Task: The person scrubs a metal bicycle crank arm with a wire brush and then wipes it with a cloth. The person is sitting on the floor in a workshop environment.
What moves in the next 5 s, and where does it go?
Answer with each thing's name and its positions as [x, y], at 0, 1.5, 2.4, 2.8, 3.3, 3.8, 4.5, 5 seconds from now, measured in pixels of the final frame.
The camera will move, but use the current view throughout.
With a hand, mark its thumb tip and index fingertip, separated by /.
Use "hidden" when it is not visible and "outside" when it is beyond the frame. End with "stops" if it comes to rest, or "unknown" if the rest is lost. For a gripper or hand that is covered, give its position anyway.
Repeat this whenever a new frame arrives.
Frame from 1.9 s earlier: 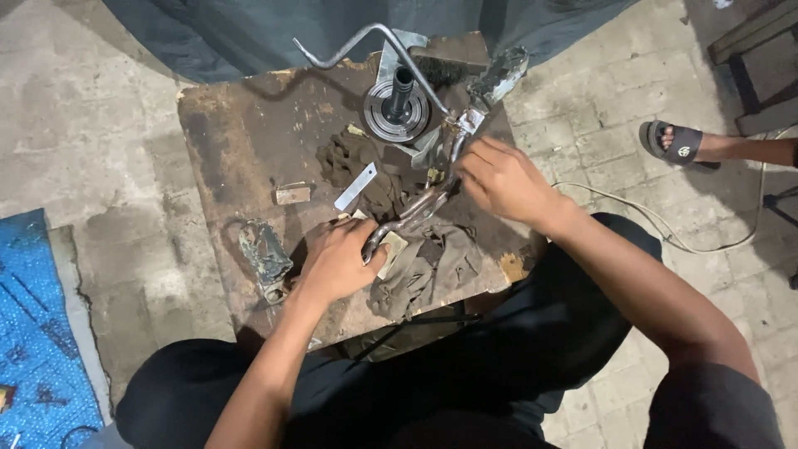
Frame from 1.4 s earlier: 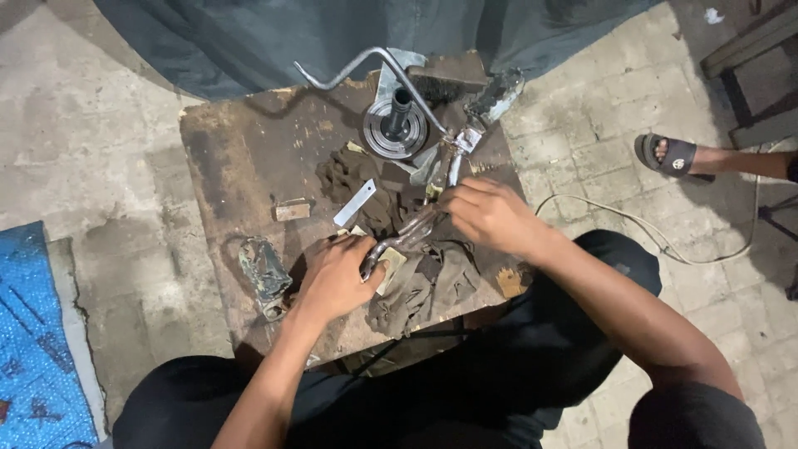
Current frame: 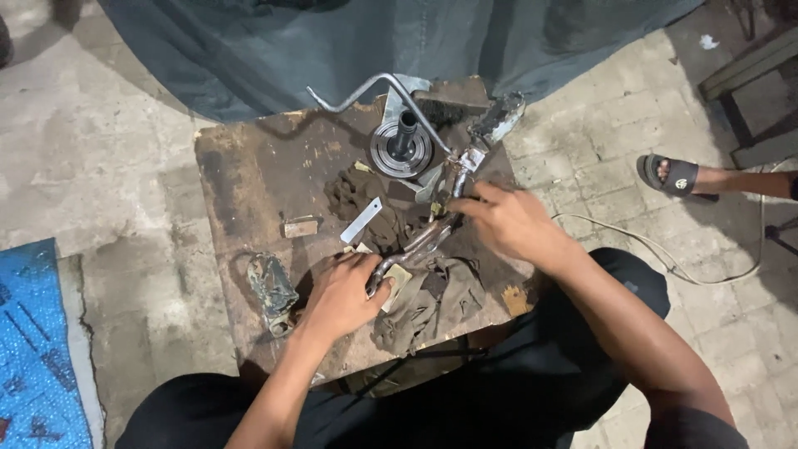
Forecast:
right hand: [480, 210]/[457, 204] [462, 205]/[456, 209] [466, 197]/[462, 201] [464, 212]/[459, 214] [452, 229]/[443, 230] [456, 242]/[443, 245] [455, 231]/[455, 237] [461, 246]/[451, 252]

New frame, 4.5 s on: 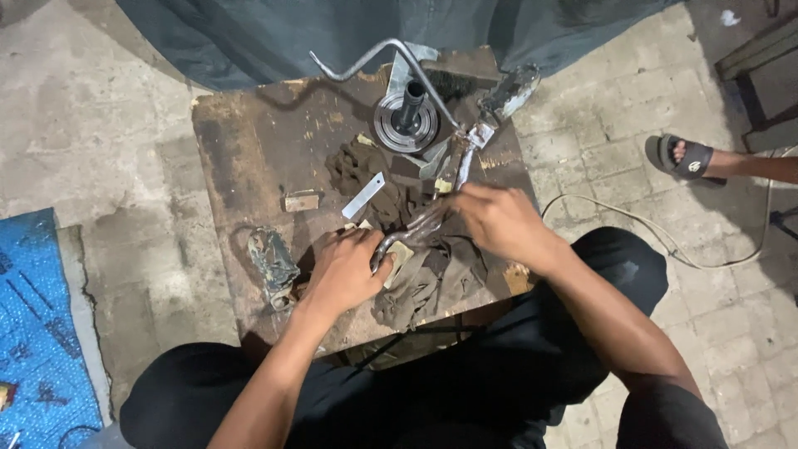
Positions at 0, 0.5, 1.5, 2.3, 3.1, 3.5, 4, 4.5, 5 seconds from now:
metal footpeg bar with bent lever: [428, 217] [433, 223] [435, 223] [439, 227] stops
flat silver cutter blade: [363, 195] [363, 195] [363, 195] [372, 194] [436, 248] [452, 231] [459, 242] stops
left hand: [386, 260]/[377, 254] [388, 261]/[380, 252] [400, 277]/[382, 248] [363, 208]/[357, 205] [431, 245]/[437, 233] [433, 245]/[424, 210] [439, 248]/[437, 215] [443, 247]/[435, 206] [442, 249]/[437, 215]
right hand: [461, 206]/[461, 211] [466, 221]/[455, 227] [484, 235]/[480, 233] [486, 215]/[482, 206] [448, 257]/[441, 254] [474, 237]/[465, 242] [465, 250]/[467, 259] [463, 254]/[457, 246] [464, 253]/[452, 244]

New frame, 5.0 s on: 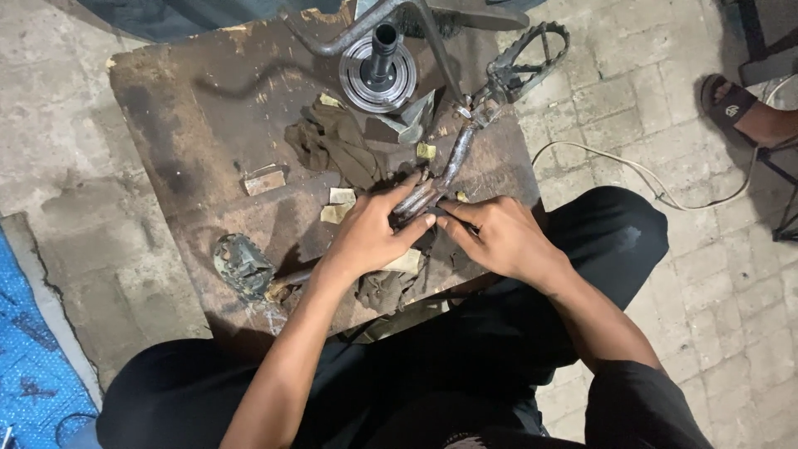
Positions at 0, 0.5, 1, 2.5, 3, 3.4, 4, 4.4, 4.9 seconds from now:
flat silver cutter blade: [451, 216] [451, 218] [451, 216] [449, 210] [445, 205] [442, 202] [443, 202] [443, 190] [443, 194]
right hand: [452, 226]/[438, 214] [453, 229]/[436, 215] [454, 224]/[437, 209] [450, 218]/[435, 204] [456, 211]/[442, 204] [448, 209]/[456, 214] [448, 213]/[457, 215] [452, 198]/[460, 201] [449, 206]/[458, 210]

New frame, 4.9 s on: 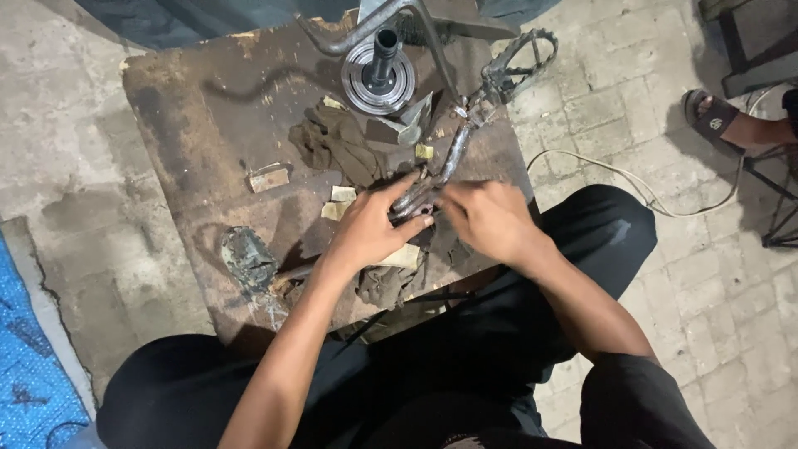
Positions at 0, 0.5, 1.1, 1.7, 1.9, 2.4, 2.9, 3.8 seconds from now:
metal footpeg bar with bent lever: [419, 196] [418, 200] [426, 205] stops
flat silver cutter blade: [441, 196] [437, 206] [446, 215] [448, 228] [450, 234] [450, 232] [448, 230] [452, 226]
left hand: [425, 222]/[415, 179] [421, 225]/[413, 176] [423, 232]/[421, 186] [422, 235]/[421, 191] [421, 235]/[421, 191] [425, 241]/[422, 194] stops
right hand: [447, 207]/[455, 212] [444, 212]/[456, 218] [450, 218]/[452, 233] [440, 233]/[442, 223] [439, 240]/[439, 233] [443, 238]/[439, 232] [440, 235]/[437, 230] [441, 228]/[437, 224]

